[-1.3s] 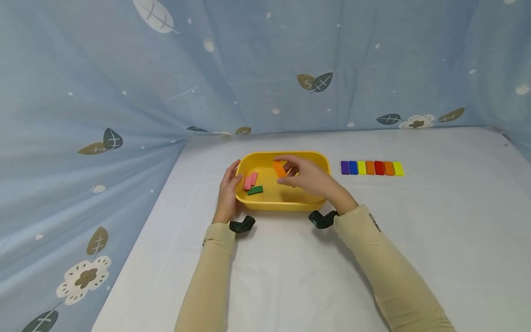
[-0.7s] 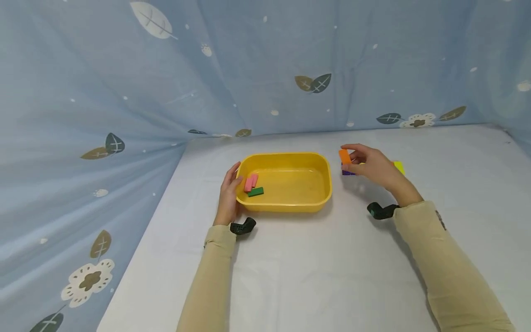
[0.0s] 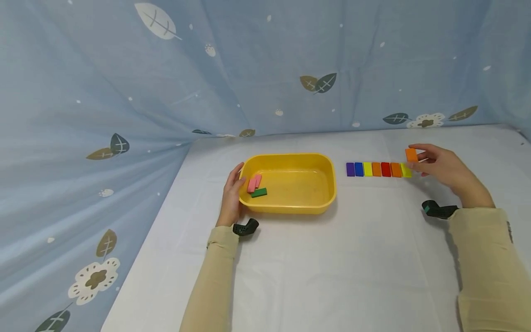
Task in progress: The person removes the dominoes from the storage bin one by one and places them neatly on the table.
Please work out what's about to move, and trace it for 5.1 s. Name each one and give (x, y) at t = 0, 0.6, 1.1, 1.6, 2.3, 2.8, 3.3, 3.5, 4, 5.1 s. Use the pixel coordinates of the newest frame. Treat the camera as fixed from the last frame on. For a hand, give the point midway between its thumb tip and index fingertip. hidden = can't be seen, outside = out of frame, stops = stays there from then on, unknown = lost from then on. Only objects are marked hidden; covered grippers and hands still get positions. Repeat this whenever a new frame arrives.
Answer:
orange domino: (412, 156) (417, 168) stops
green domino: (259, 193) (259, 193) (259, 193) (259, 193) (259, 193) (259, 193) (259, 193) (259, 193) (257, 192) (270, 190)
right hand: (409, 154) (415, 168) (419, 172) (418, 171) (402, 146) (331, 163) (271, 186) (260, 188) (257, 194) (271, 192)

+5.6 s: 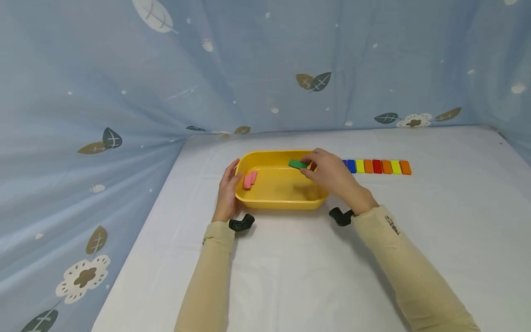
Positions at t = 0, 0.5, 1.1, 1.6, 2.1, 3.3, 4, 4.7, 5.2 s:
green domino: (297, 165) (360, 142) (412, 148) (420, 166) (417, 169) stops
right hand: (300, 169) (363, 144) (418, 150) (426, 170) (424, 174) (423, 170) (404, 138) (316, 155) (271, 177)

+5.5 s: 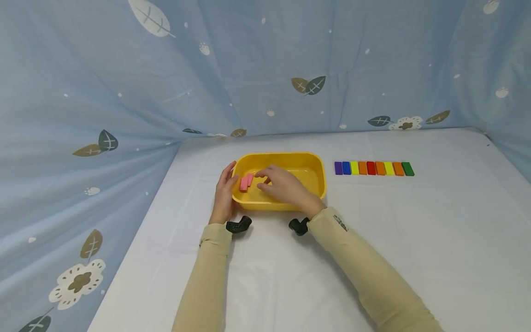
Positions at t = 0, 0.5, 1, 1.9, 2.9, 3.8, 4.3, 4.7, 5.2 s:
pink domino: (244, 184) (244, 184) (244, 188) (259, 183) (323, 161) (388, 151) (413, 158) (420, 166) (419, 167)
right hand: (254, 183) (244, 187) (244, 194) (255, 186) (323, 161) (390, 148) (418, 155) (423, 165) (422, 166)

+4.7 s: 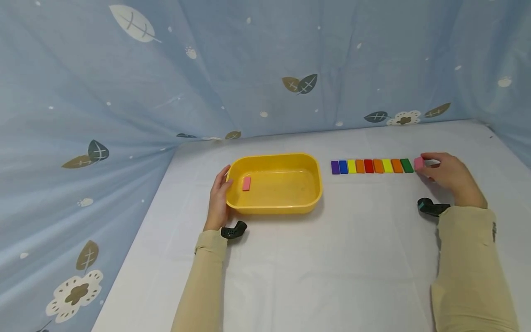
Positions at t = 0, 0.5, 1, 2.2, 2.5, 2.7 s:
right hand: (422, 162) (422, 163) (420, 162) (427, 159) (426, 142) (409, 135)

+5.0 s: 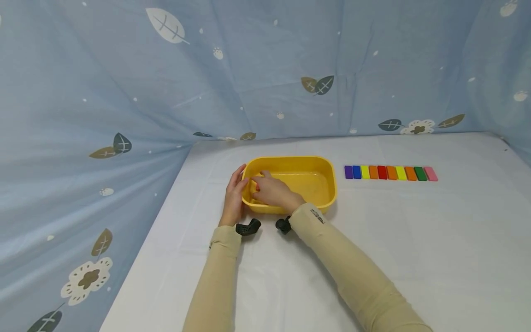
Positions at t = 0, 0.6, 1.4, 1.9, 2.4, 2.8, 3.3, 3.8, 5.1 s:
pink domino: (258, 188) (259, 188) (267, 184) (274, 189) (281, 180) (290, 179) (310, 166) (342, 157) (431, 156)
right hand: (250, 187) (257, 190) (266, 187) (274, 192) (280, 179) (291, 178) (311, 165) (346, 150) (440, 152)

